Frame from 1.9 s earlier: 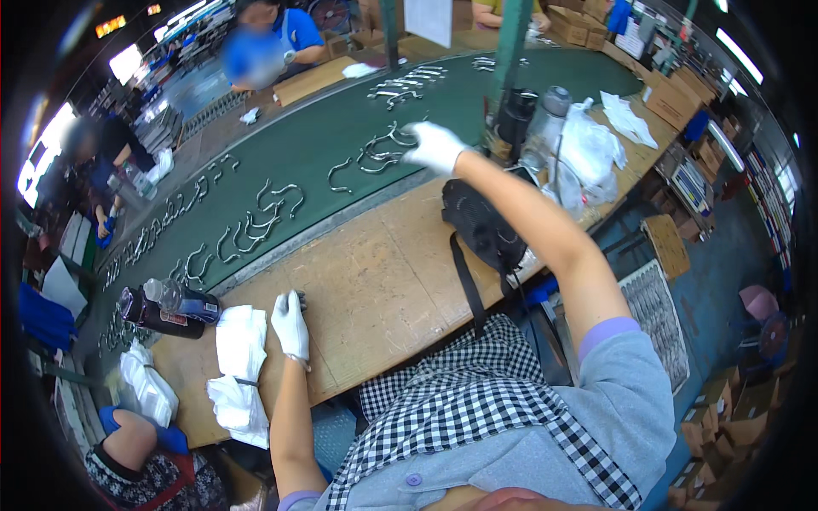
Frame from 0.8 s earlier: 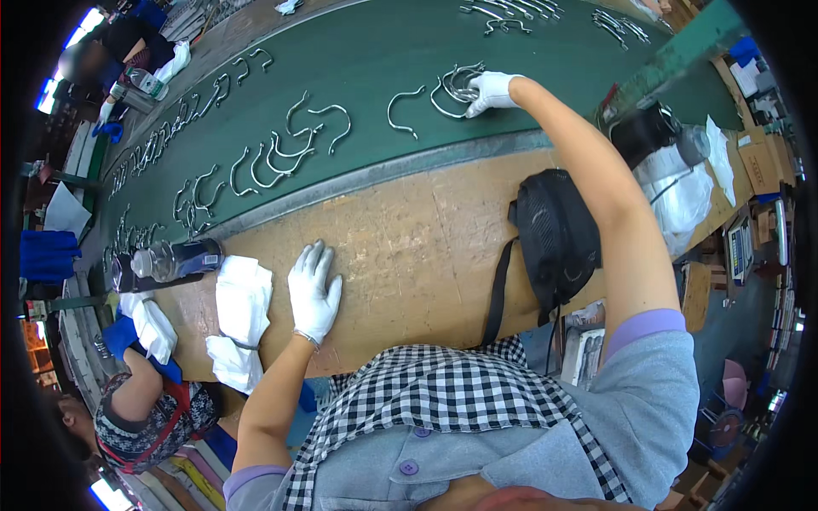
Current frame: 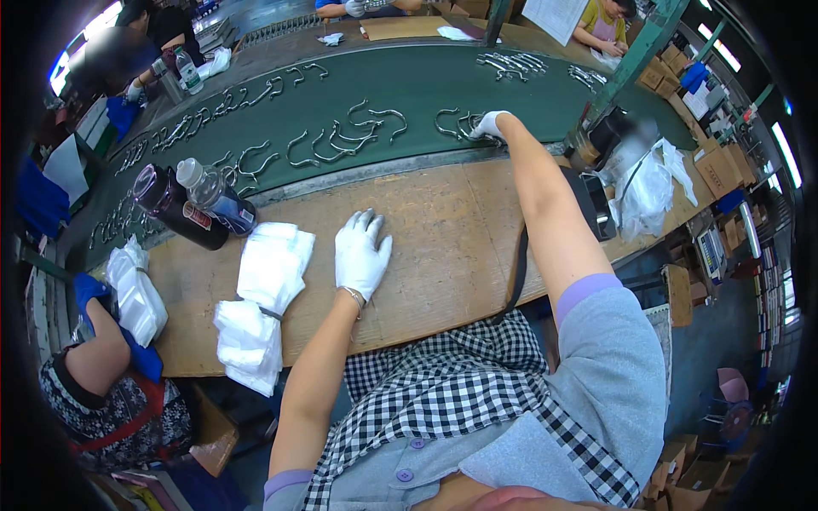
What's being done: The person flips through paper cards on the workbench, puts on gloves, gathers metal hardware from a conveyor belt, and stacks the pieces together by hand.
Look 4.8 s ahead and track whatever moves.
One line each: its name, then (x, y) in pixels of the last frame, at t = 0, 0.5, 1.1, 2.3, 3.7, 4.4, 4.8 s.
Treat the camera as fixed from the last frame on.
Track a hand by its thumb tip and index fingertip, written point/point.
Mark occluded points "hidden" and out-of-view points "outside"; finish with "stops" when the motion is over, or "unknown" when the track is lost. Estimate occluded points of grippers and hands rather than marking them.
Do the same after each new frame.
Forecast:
bunch of curved metal handles: (465, 126) (466, 132) (459, 122) (398, 228) (427, 236) (433, 232) (436, 233)
left hand: (388, 238)/(381, 220) (382, 228)/(383, 216) (406, 132)/(393, 131) (388, 214)/(401, 215) (388, 214)/(421, 206) (398, 201)/(438, 208) (404, 205)/(437, 208)
right hand: (469, 137)/(479, 130) (484, 148)/(483, 145) (460, 138)/(460, 135) (421, 246)/(419, 233) (447, 253)/(442, 242) (464, 235)/(464, 234) (458, 247)/(448, 236)

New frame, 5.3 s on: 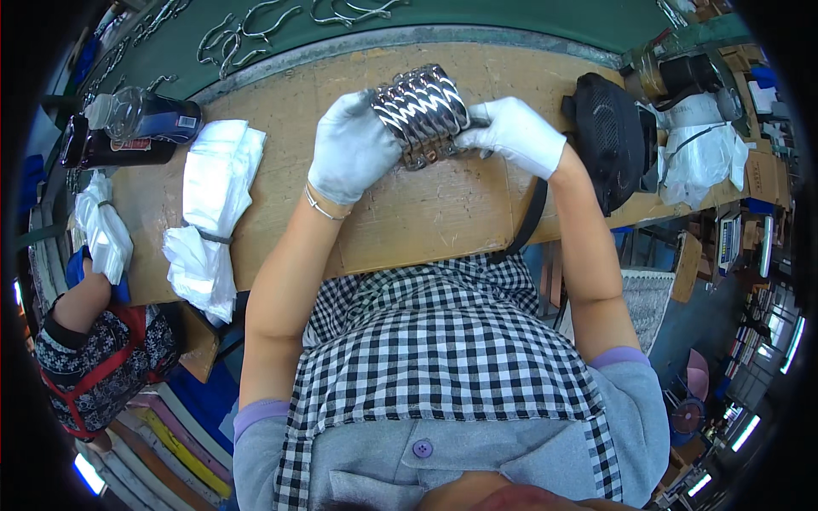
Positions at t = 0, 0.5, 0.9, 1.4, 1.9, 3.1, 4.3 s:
bunch of curved metal handles: (421, 111) (387, 85) (395, 112) (410, 129) (410, 126) (432, 135) (486, 73)
left hand: (371, 89)/(421, 85) (373, 118)/(397, 80) (412, 157)/(417, 130) (416, 187)/(434, 161) (417, 190)/(435, 153) (409, 182)/(406, 148) (347, 94)/(348, 71)
right hand: (465, 143)/(461, 135) (480, 118)/(411, 163) (427, 117)/(389, 116) (419, 114)/(398, 93) (423, 113)/(402, 93) (433, 125)/(417, 106) (503, 36)/(514, 26)

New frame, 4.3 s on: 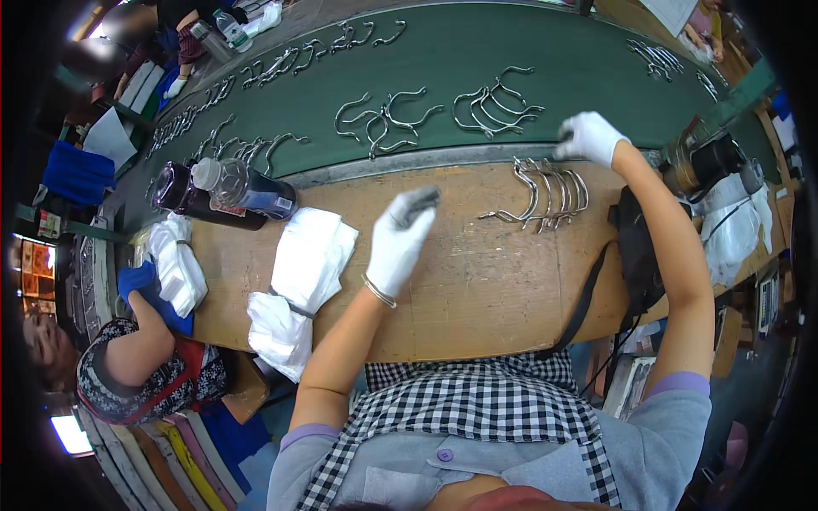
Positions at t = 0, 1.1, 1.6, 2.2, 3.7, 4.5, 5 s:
bunch of curved metal handles: (496, 106) (501, 111) (508, 123) (446, 212) (458, 245) (444, 240) (446, 263)
left hand: (433, 212)/(433, 189) (393, 79)/(382, 80) (474, 109)/(471, 102) (415, 195)/(438, 187) (439, 226)/(467, 217) (421, 209)/(460, 207) (404, 210)/(452, 201)
right hand: (558, 153)/(567, 141) (531, 124)/(528, 122) (528, 138)/(526, 133) (469, 229)/(462, 209) (483, 268)/(486, 258) (461, 253)/(464, 215) (431, 232)/(433, 222)

